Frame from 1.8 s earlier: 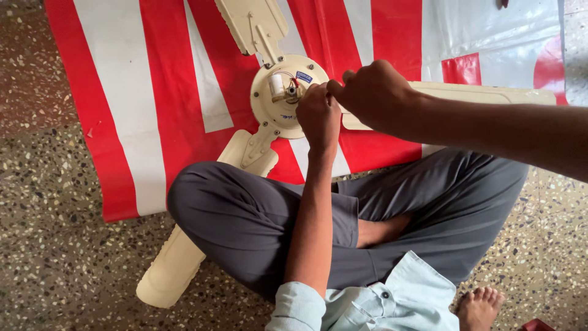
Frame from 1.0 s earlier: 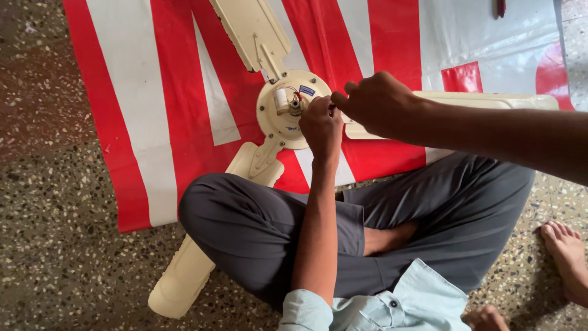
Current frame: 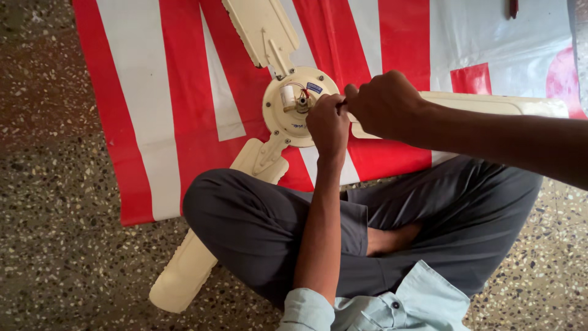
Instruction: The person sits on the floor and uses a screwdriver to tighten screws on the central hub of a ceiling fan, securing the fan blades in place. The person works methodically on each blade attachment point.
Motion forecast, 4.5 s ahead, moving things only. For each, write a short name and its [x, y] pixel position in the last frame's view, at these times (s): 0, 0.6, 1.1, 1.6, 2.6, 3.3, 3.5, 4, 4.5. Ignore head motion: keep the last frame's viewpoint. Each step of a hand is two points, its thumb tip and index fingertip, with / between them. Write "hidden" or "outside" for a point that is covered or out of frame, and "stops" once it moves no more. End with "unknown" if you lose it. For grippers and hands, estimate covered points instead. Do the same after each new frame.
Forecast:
right hand: [368, 108]/[365, 93] [373, 111]/[372, 100] [367, 111]/[362, 96] [363, 110]/[351, 95] [366, 112]/[364, 101] [368, 112]/[359, 100] [367, 111]/[367, 107] [360, 108]/[368, 103] [369, 108]/[363, 96]

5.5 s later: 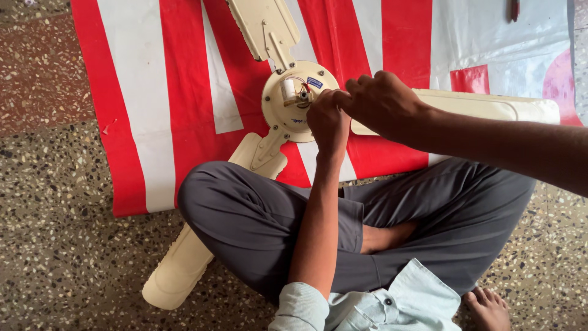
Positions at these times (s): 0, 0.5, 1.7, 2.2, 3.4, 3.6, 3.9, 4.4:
right hand: [362, 104]/[352, 92] [365, 106]/[359, 96] [365, 105]/[365, 93] [358, 101]/[369, 93] [361, 95]/[366, 87] [360, 99]/[346, 86] [358, 101]/[350, 92] [357, 100]/[343, 88]

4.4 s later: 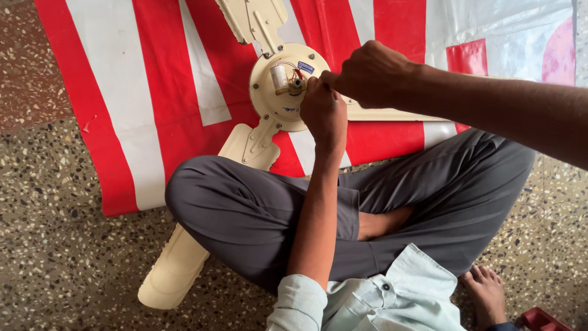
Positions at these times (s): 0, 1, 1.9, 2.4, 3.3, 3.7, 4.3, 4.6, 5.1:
right hand: [350, 84]/[335, 72] [355, 83]/[340, 70] [353, 85]/[348, 74] [357, 86]/[339, 71] [347, 86]/[335, 68] [354, 85]/[347, 76] [355, 89]/[359, 82] [360, 92]/[344, 78] [357, 92]/[350, 76]

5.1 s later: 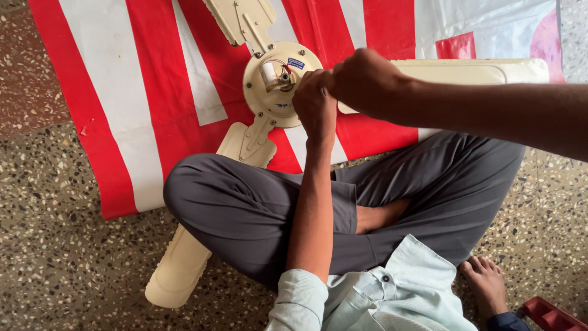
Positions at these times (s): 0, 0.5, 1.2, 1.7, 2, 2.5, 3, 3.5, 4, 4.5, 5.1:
screwdriver: [324, 88] [325, 82] [326, 88] [325, 91] [322, 93] [323, 100] stops
left hand: [328, 78]/[328, 79] [327, 77]/[328, 77] [320, 93]/[315, 89] [320, 92]/[319, 93] [320, 92]/[317, 91] [325, 88]/[324, 96] stops
right hand: [348, 85]/[340, 69] [341, 84]/[355, 79] [346, 91]/[347, 77] [346, 90]/[345, 78] [345, 91]/[338, 84] [342, 96]/[335, 88] [342, 91]/[333, 83] [342, 94]/[334, 86] [340, 93]/[332, 86] [342, 95]/[335, 85] [343, 97]/[334, 86]

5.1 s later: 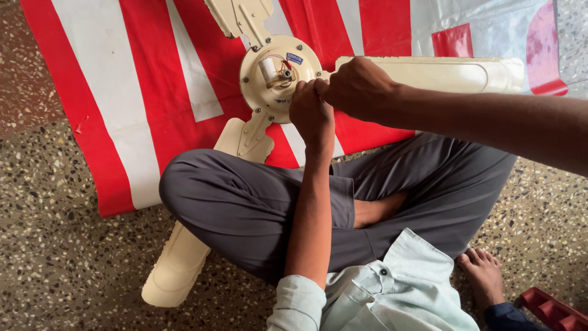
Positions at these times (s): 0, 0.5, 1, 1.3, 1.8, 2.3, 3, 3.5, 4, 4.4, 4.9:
right hand: [341, 92]/[332, 81] [340, 96]/[333, 80] [338, 95]/[332, 82] [340, 95]/[331, 83] [334, 92]/[325, 75] [342, 89]/[327, 74] [324, 91]/[360, 84] [340, 84]/[331, 74] [337, 90]/[332, 78] [341, 91]/[338, 77] [335, 95]/[349, 79]

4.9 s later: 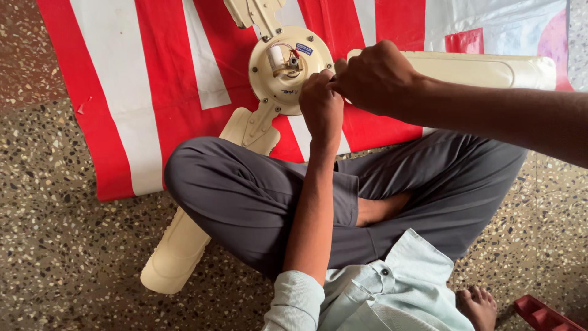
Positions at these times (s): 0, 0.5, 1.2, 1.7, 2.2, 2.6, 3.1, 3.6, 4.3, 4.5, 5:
screwdriver: [333, 80] [335, 79] [331, 89] [332, 82] [330, 90] [335, 86] [329, 94] [333, 83] [330, 88] [331, 86] [329, 90]
right hand: [344, 88]/[359, 72] [351, 81]/[360, 64] [351, 83]/[347, 73] [347, 81]/[363, 76] [358, 83]/[358, 80] [339, 92]/[353, 75] [350, 88]/[352, 84] [355, 90]/[354, 78] [352, 87]/[359, 82] [338, 88]/[359, 90] [360, 88]/[349, 75]

